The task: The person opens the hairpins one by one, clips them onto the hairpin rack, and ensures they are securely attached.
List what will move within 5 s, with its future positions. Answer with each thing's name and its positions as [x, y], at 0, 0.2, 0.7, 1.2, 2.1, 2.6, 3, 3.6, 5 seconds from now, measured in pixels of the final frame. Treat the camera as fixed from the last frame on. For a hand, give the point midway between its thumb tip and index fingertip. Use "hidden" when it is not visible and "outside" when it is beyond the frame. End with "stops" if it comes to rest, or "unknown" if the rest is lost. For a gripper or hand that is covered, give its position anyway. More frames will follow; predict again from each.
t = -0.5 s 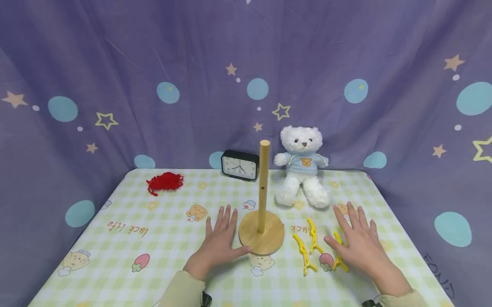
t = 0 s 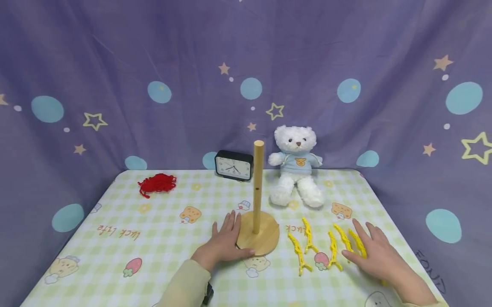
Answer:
yellow hair clip: [377, 256] [377, 256] [377, 256] [377, 258] [371, 239] [333, 224] [304, 221] [276, 220] [260, 224]
right hand: [342, 236] [350, 240] [365, 258] [373, 277] [368, 254] [335, 229] [309, 225] [281, 221] [268, 223]

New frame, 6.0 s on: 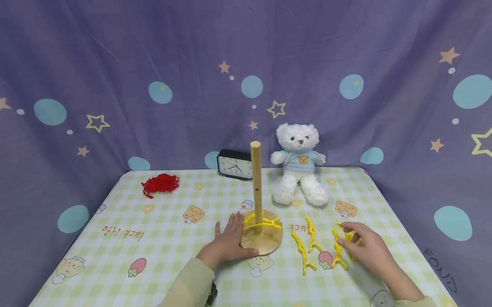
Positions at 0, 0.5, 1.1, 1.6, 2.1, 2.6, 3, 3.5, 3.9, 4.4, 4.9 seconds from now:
yellow hair clip: [365, 250] [365, 250] [366, 247] [366, 242] [348, 223] [313, 215] [295, 216] [275, 216] [263, 219] stops
right hand: [332, 233] [356, 250] [362, 264] [363, 256] [347, 236] [317, 222] [302, 218] [280, 216] [268, 217] [270, 219] [302, 225]

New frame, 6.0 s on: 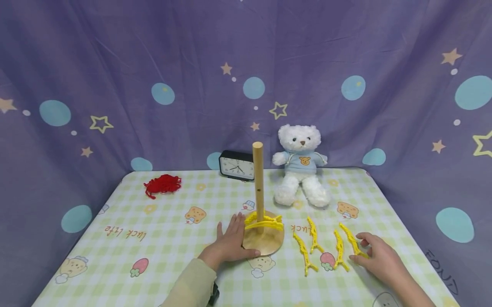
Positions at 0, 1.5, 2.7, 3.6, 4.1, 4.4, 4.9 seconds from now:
yellow hair clip: [352, 240] [339, 223] [291, 213] [263, 217] stops
right hand: [347, 248] [338, 237] [297, 217] [268, 217] [271, 217] [283, 221] [311, 229]

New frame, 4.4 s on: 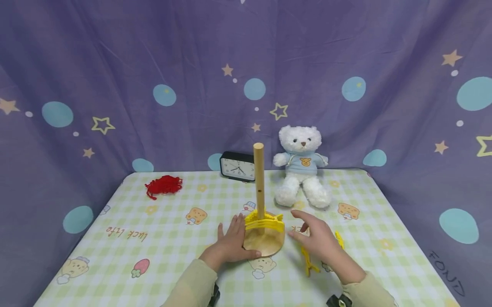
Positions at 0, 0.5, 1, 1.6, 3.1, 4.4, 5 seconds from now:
yellow hair clip: [340, 241] [340, 241] [340, 241] [343, 248] [278, 214] [265, 217] [265, 217]
right hand: [284, 222] [312, 230] [330, 248] [335, 265] [285, 216] [305, 231] [309, 246]

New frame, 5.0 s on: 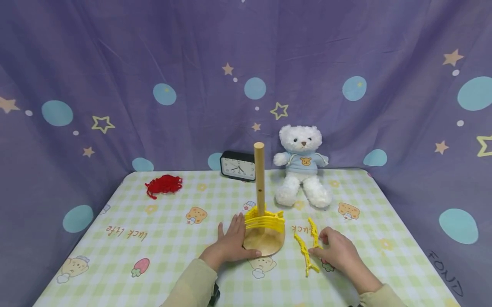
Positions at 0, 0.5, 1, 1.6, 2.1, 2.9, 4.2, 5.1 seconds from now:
yellow hair clip: [315, 235] [315, 234] [316, 233] [317, 231] [304, 206] [266, 209] stops
right hand: [309, 246] [308, 249] [310, 250] [312, 244] [309, 213] [273, 209] [297, 239] [302, 266]

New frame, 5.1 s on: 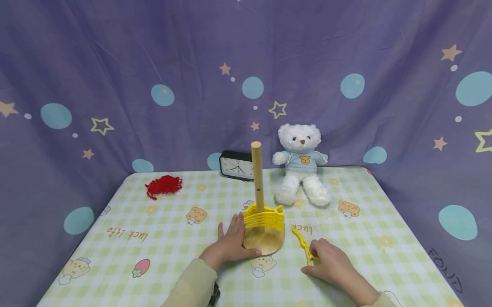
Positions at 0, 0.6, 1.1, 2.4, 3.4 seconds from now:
yellow hair clip: [304, 245] [305, 224] [300, 204] [264, 208] [264, 208]
right hand: [302, 264] [304, 231] [307, 208] [277, 207] unknown

